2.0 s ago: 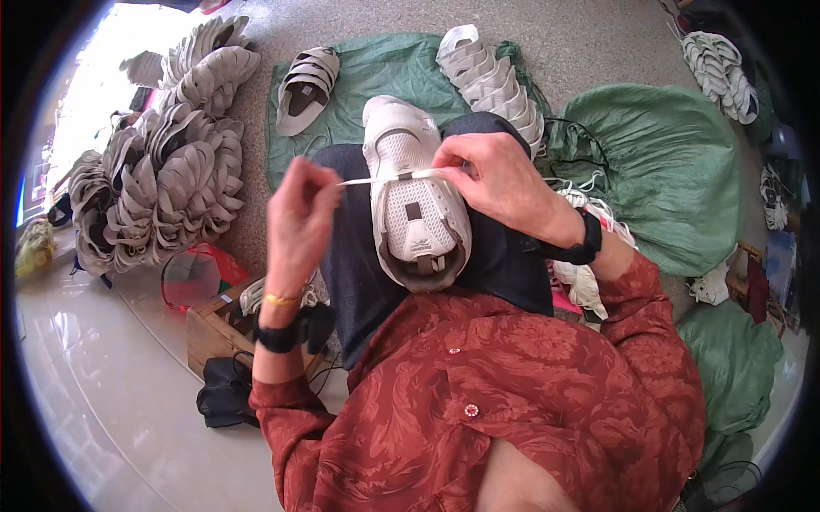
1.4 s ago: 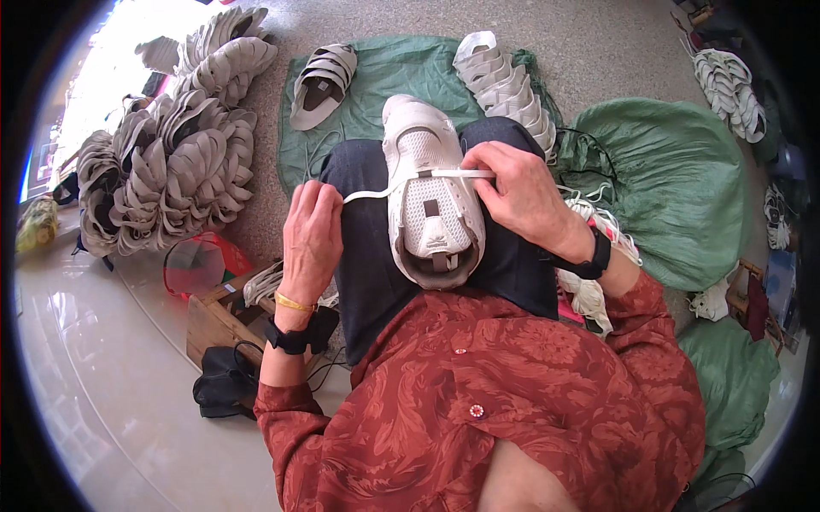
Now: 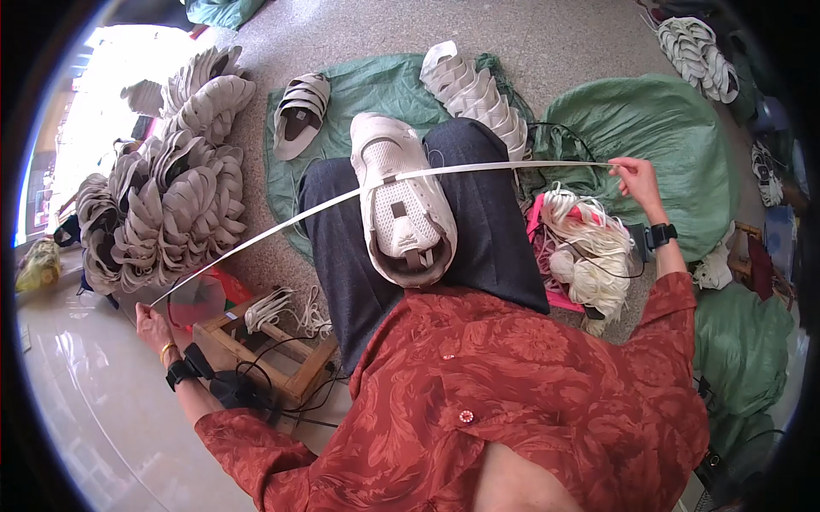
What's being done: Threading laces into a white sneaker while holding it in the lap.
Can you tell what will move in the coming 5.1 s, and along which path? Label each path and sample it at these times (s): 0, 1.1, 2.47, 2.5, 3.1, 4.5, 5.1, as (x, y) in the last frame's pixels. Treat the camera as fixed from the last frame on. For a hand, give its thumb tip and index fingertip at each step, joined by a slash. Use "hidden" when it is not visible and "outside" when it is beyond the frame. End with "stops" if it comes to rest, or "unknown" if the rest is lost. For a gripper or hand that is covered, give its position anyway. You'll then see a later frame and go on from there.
left hand: (146, 308)/(147, 308) (137, 282)/(139, 286) (360, 193)/(353, 196) (360, 193)/(354, 195) (366, 180)/(361, 184) (406, 188)/(373, 170) (404, 190)/(372, 166)
right hand: (618, 166)/(610, 160) (679, 149)/(675, 151) (416, 168)/(408, 155) (413, 168)/(406, 155) (420, 170)/(416, 161) (424, 175)/(421, 163) (426, 175)/(424, 166)

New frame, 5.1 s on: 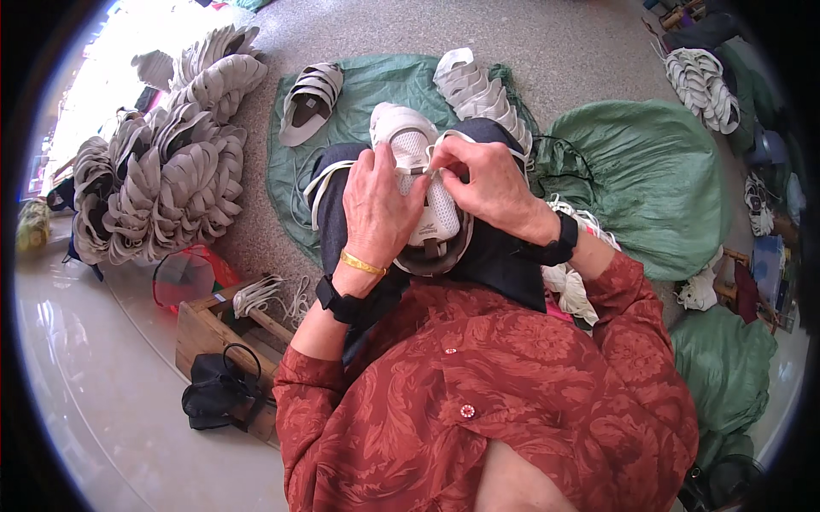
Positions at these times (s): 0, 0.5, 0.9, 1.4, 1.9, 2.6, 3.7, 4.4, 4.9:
white flat shoelace: (416, 170) (415, 169) (406, 165) (402, 169) (399, 169) (417, 170) (450, 159) (428, 157) (455, 187)
left hand: (420, 181)/(391, 155) (420, 183)/(392, 157) (408, 181)/(390, 169) (397, 185)/(385, 170) (393, 186)/(388, 175) (393, 179)/(385, 177) (439, 141)/(436, 146) (423, 172)/(407, 143) (412, 183)/(394, 150)
right hand: (444, 169)/(442, 160) (442, 183)/(441, 179) (436, 174)/(435, 166) (425, 185)/(424, 172) (400, 182)/(410, 176) (455, 199)/(460, 195) (452, 99)/(438, 95) (445, 100)/(437, 111) outside

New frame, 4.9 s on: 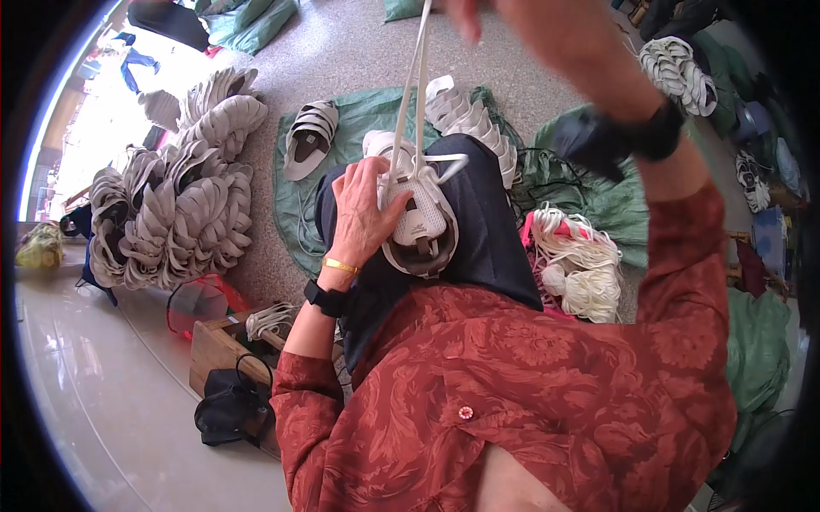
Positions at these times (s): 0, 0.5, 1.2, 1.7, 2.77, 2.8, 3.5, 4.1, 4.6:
white flat shoelace: (405, 177) (388, 191) (394, 184) (405, 181) (390, 191) stops
white mesh sneaker: (410, 202) (395, 214) (400, 209) stops
left hand: (394, 202)/(374, 175) (402, 199)/(382, 174) (376, 191)/(363, 190) (392, 179)/(380, 173) (212, 255)/(216, 270) (214, 260)/(216, 275) (381, 192)/(374, 190) (373, 190)/(368, 193) (375, 190)/(370, 196)
right hand: outside outside (669, 37)/(655, 36) (680, 66)/(666, 62) (424, 178)/(421, 170) (419, 179)/(416, 170) (414, 185)/(420, 180) (414, 184)/(413, 182) (407, 180)/(408, 181)

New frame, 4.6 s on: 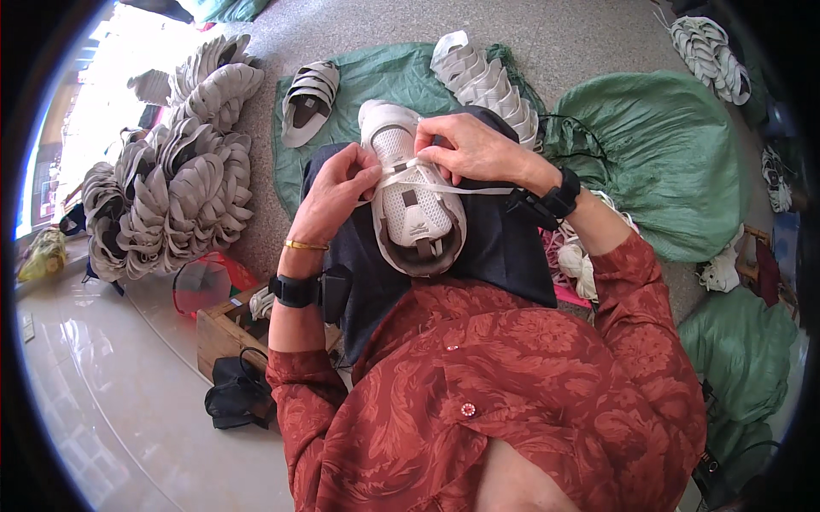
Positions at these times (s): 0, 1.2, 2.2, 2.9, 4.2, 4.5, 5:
left hand: (382, 166)/(376, 172) (392, 183)/(372, 179) (345, 212)/(332, 214) (203, 266)/(200, 268) (134, 258)/(135, 259) (241, 250)/(241, 252) (356, 239)/(349, 243)
right hand: (420, 154)/(422, 154) (484, 195)/(492, 199) (491, 164)/(497, 158) (638, 163)/(634, 161) (625, 137)/(625, 145) (584, 128)/(570, 126) (448, 162)/(439, 153)

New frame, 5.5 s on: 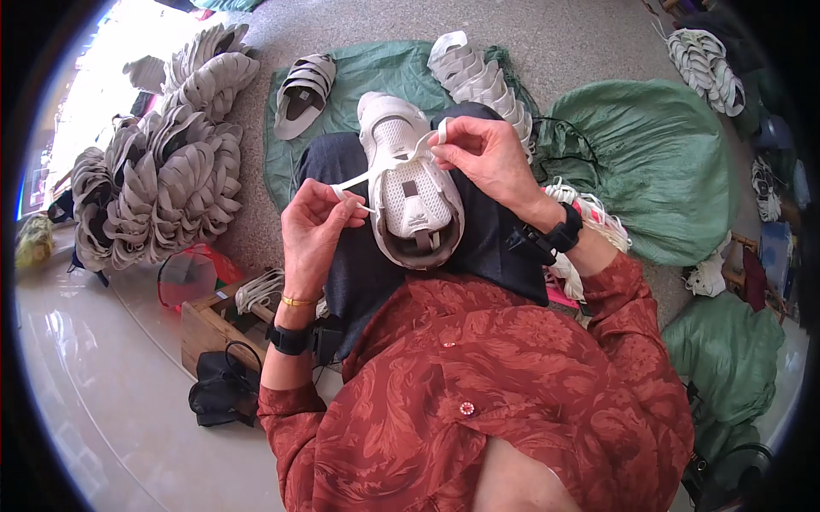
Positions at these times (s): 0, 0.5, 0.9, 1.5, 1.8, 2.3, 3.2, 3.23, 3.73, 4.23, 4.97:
white flat shoelace: (402, 161) (404, 161) (401, 161) (401, 162) (403, 161) (404, 159) (399, 163) (399, 163) (392, 166) (394, 169) (386, 173)
left hand: (351, 197)/(344, 201) (365, 202)/(352, 205) (365, 180)/(344, 186) (370, 177)/(357, 177) (374, 172)/(359, 173) (373, 166)/(374, 159) (372, 174)/(356, 169) (372, 174)/(357, 170) (378, 191)/(368, 177) stops
right hand: (435, 148)/(431, 142) (433, 155)/(431, 150) (434, 160)/(431, 154) (433, 160)/(431, 152) (432, 159)/(431, 150) (432, 159)/(435, 152) (434, 177)/(433, 169) (434, 179)/(431, 171) (429, 172)/(424, 165) (432, 170)/(428, 163) (400, 183)/(407, 174)

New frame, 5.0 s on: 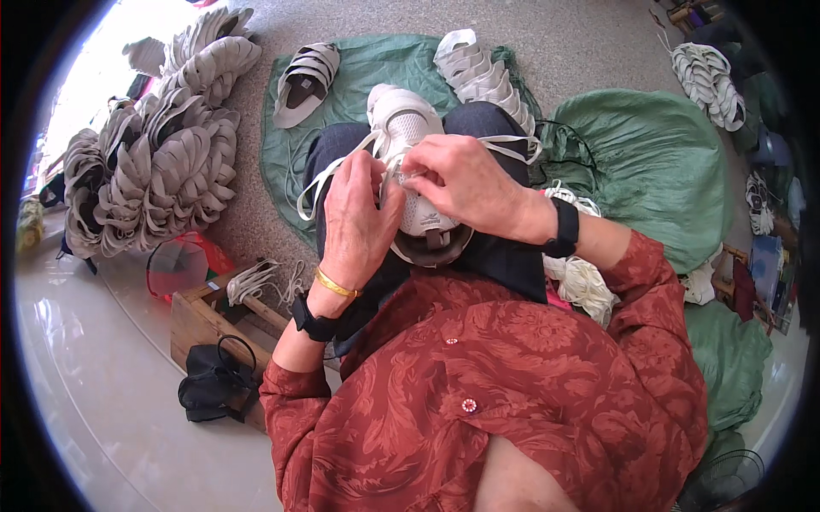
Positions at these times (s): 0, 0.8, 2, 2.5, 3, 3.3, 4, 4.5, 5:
white flat shoelace: (396, 166) (445, 160) (422, 164) (408, 169) (413, 168) stops
left hand: (391, 182)/(378, 174) (385, 174)/(380, 172) (218, 195)/(232, 215) (359, 171)/(343, 162) (371, 167)/(369, 164) (386, 170)/(380, 168) (397, 169)/(389, 166) (397, 167)/(384, 168) (392, 177)/(379, 180)
right hand: (411, 178)/(418, 169) (548, 121)/(549, 139) (632, 161)/(635, 174) (533, 169)/(525, 161) (487, 203)/(494, 209) (534, 210)/(534, 214) (443, 157)/(440, 152) (433, 158)/(443, 146) (444, 173)/(448, 173)

